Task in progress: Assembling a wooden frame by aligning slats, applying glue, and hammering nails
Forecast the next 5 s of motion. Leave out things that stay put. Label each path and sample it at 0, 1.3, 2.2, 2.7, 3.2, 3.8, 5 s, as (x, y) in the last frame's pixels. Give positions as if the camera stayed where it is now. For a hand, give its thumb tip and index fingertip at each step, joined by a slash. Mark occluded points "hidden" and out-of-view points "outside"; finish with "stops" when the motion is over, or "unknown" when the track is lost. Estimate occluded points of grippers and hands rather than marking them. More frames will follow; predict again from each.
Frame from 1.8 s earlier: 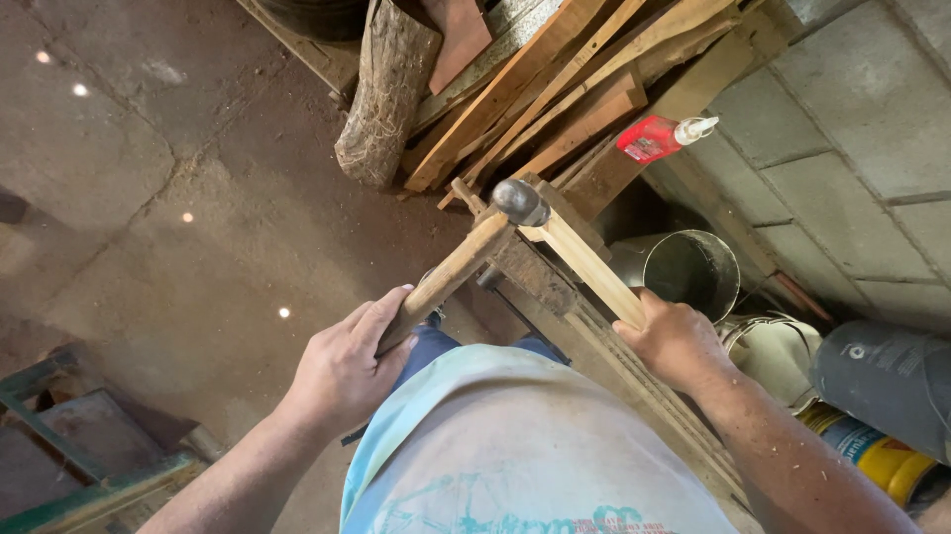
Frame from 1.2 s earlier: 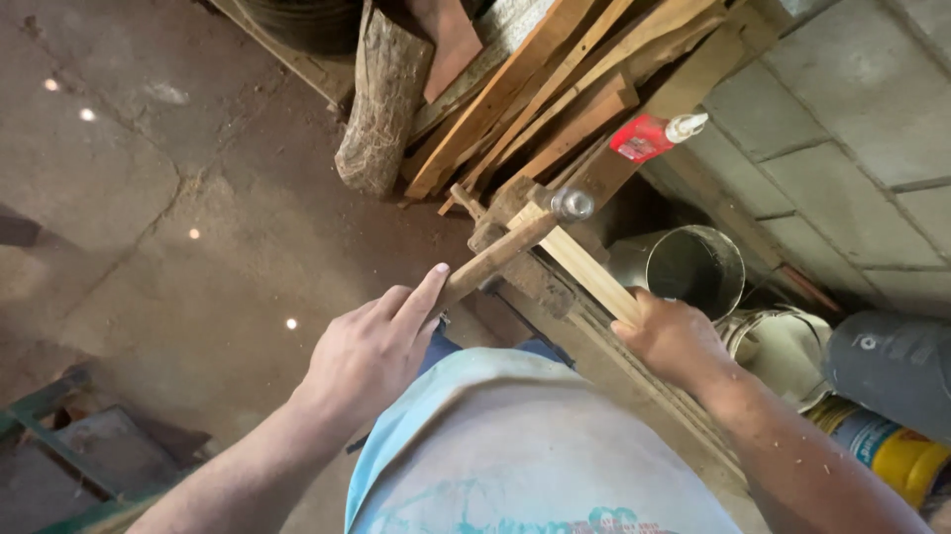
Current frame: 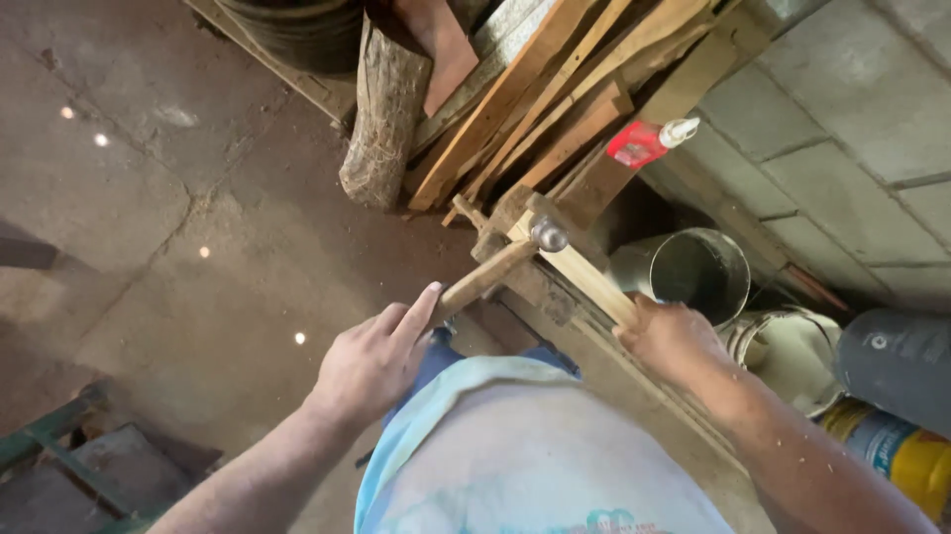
ball-peen hammer with wooden handle: (489, 273) (459, 288) (454, 241) (424, 212) (413, 224) (432, 231) (464, 246)
left hand: (428, 335)/(435, 290) (367, 334)/(385, 294) (373, 294)/(387, 243) (341, 241)/(367, 199) (319, 262)/(350, 215) (335, 261)/(369, 219) (377, 239)/(414, 214)
right hand: (621, 336)/(639, 318) (622, 332)/(642, 332) (620, 339)/(633, 328) (615, 337)/(629, 316) (616, 338)/(631, 312) (618, 332)/(627, 325) (620, 339)/(627, 334)

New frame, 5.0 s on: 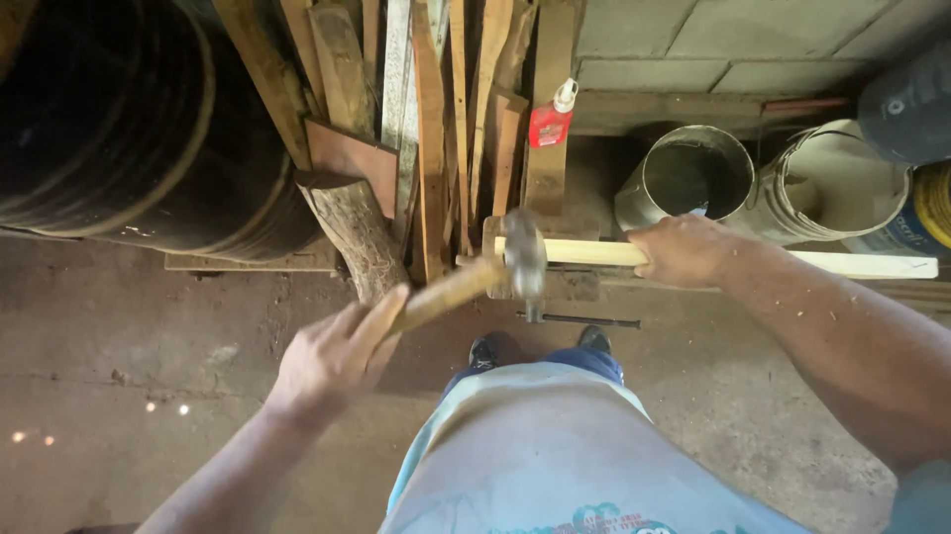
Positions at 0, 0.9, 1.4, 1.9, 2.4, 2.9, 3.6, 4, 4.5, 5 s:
ball-peen hammer with wooden handle: (456, 289) (465, 318) (452, 300) (459, 309) (445, 306) (486, 313) (460, 285) (473, 280) (478, 297) (455, 299)
left hand: (392, 330)/(405, 293) (403, 324)/(396, 297) (399, 309)/(394, 287) (403, 331)/(398, 295) (399, 349)/(387, 313) (436, 356)/(427, 325) (421, 338)/(414, 305) (427, 344)/(417, 295) (435, 345)/(428, 297) (412, 355)/(405, 311)
right hand: (638, 270)/(643, 261) (638, 268)/(633, 248) (638, 266)/(628, 246) (634, 266)/(637, 255) (632, 270)/(643, 255) (637, 275)/(650, 259) (638, 274)/(642, 261) (640, 274)/(645, 260) stops

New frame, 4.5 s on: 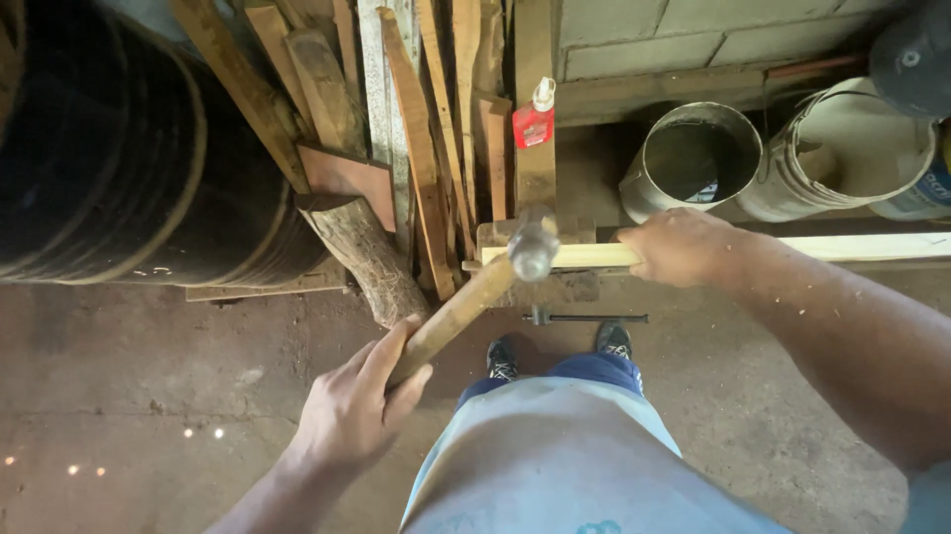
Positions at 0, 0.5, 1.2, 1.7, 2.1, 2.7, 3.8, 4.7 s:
ball-peen hammer with wooden handle: (461, 311) (441, 314) (423, 297) (429, 294) (440, 308) (410, 310) (414, 297) (401, 339)
left hand: (420, 364)/(410, 316) (402, 374)/(391, 330) (391, 359)/(375, 317) (407, 349)/(396, 304) (410, 376)/(399, 324) (390, 378)/(376, 330) (394, 364)/(378, 311) (388, 399)/(371, 354)

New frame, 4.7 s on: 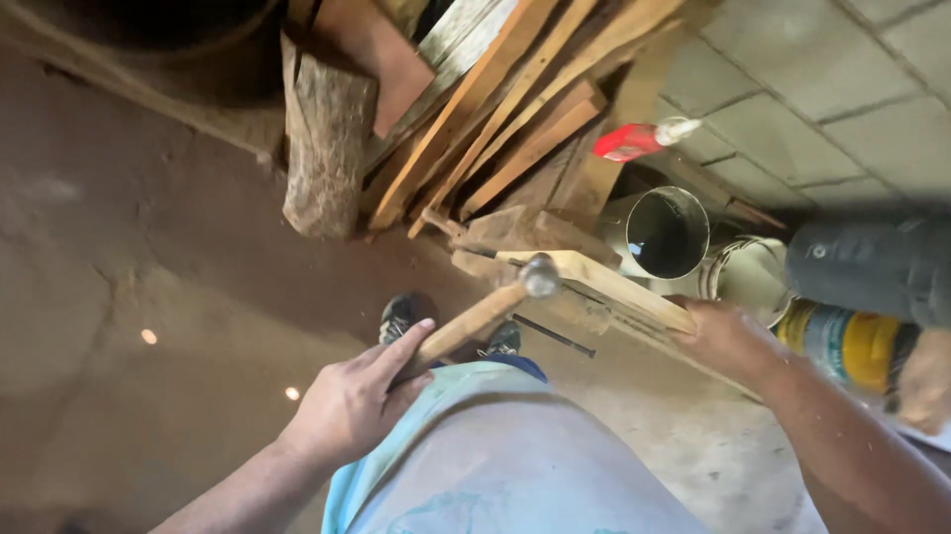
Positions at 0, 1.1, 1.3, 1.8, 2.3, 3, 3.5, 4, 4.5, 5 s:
ball-peen hammer with wooden handle: (470, 322) (498, 303) (425, 310) (410, 326) (445, 333) (445, 344) (542, 315) (546, 309) (547, 306) (473, 328)
left hand: (426, 381)/(424, 322) (462, 373)/(456, 313) (405, 379)/(394, 329) (391, 389)/(384, 351) (421, 393)/(416, 351) (421, 406)/(414, 362) (497, 375)/(495, 315) (503, 372)/(500, 307) (506, 372)/(499, 307) (433, 409)/(425, 345)
right hand: (664, 335)/(686, 329) (667, 342)/(671, 320) (668, 340)/(681, 322) (655, 332)/(669, 317) (659, 335)/(661, 296) (657, 337)/(683, 309) (665, 338)/(663, 304) (655, 335)/(677, 326) (661, 336)/(679, 326) (648, 338)/(648, 271)

